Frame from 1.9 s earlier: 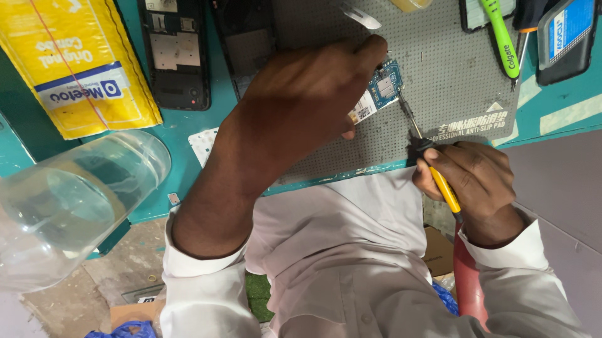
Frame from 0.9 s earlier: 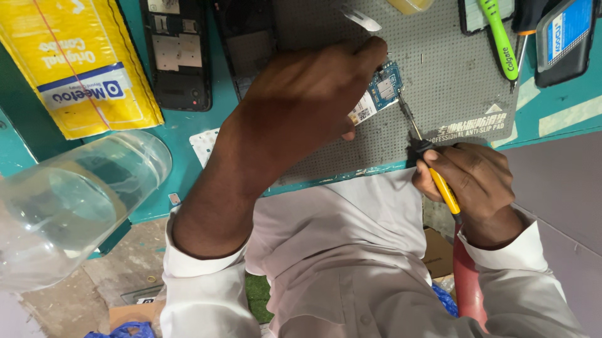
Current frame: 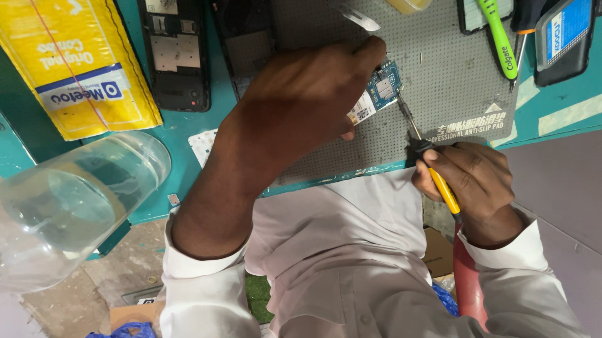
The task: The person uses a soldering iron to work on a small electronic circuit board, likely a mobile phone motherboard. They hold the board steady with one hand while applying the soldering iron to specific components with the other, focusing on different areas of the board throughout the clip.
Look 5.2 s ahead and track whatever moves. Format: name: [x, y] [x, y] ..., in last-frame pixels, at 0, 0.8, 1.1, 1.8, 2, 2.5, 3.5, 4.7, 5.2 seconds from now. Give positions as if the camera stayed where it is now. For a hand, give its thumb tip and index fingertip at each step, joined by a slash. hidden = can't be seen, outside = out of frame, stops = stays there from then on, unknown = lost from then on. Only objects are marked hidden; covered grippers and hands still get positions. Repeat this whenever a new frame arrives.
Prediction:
yellow-handled soldering iron: [430, 165] [431, 165] [431, 166] [432, 165] [435, 164] [478, 162] [499, 145] [492, 143] [498, 143]
blue phone circuit board with attached white-backed display: [370, 97] [371, 96] [370, 97] [370, 95] [374, 96] [346, 84] [361, 130] [371, 148] [375, 144]
left hand: [345, 123]/[379, 52] [347, 123]/[381, 52] [343, 125]/[380, 51] [349, 104]/[374, 53] [341, 111]/[358, 63] [353, 117]/[365, 35] [354, 159]/[337, 133] [367, 141]/[365, 128] [365, 131]/[362, 112]
right hand: [417, 159]/[432, 155] [418, 158]/[433, 155] [421, 160]/[433, 154] [423, 157]/[435, 154] [425, 159]/[437, 155] [468, 166]/[483, 148] [496, 151]/[509, 130] [486, 148]/[498, 129] [491, 151]/[501, 130]

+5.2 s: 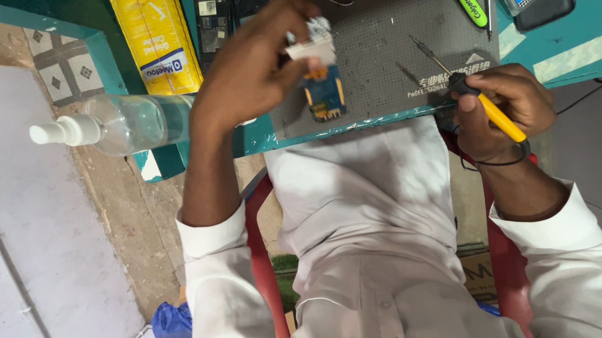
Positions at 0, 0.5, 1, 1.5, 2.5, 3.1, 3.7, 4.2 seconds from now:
yellow-handled soldering iron: [471, 91] [468, 88] [463, 87] [462, 85] [420, 104] stops
blue phone circuit board with attached white-backed display: [320, 72] [308, 82] [314, 76] [340, 82] [331, 74] stops
black plastic phone housing frame: [249, 11] [255, 47] [246, 52] [257, 57] stops
left hand: [310, 62]/[299, 42] [296, 77]/[280, 94] [301, 68]/[286, 81] [331, 93]/[326, 105] [328, 107]/[302, 70] [331, 104]/[309, 70] stops
right hand: [462, 98]/[475, 79] [459, 94]/[474, 78] [459, 97]/[471, 78] [456, 93]/[470, 77] [412, 105]/[417, 86] [409, 103]/[423, 88] stops

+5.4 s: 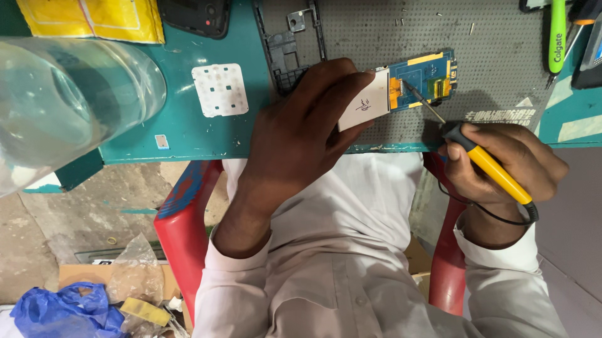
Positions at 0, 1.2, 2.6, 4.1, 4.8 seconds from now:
yellow-handled soldering iron: [467, 145] [469, 148] [472, 152] [486, 141] [475, 131]
left hand: [362, 128]/[359, 82] [363, 125]/[359, 80] [363, 126]/[360, 83] [389, 113]/[388, 73] [385, 111]/[382, 86]
right hand: [451, 140]/[472, 126] [452, 143]/[472, 129] [451, 145]/[476, 133] [465, 135]/[486, 121] [450, 121]/[472, 111]

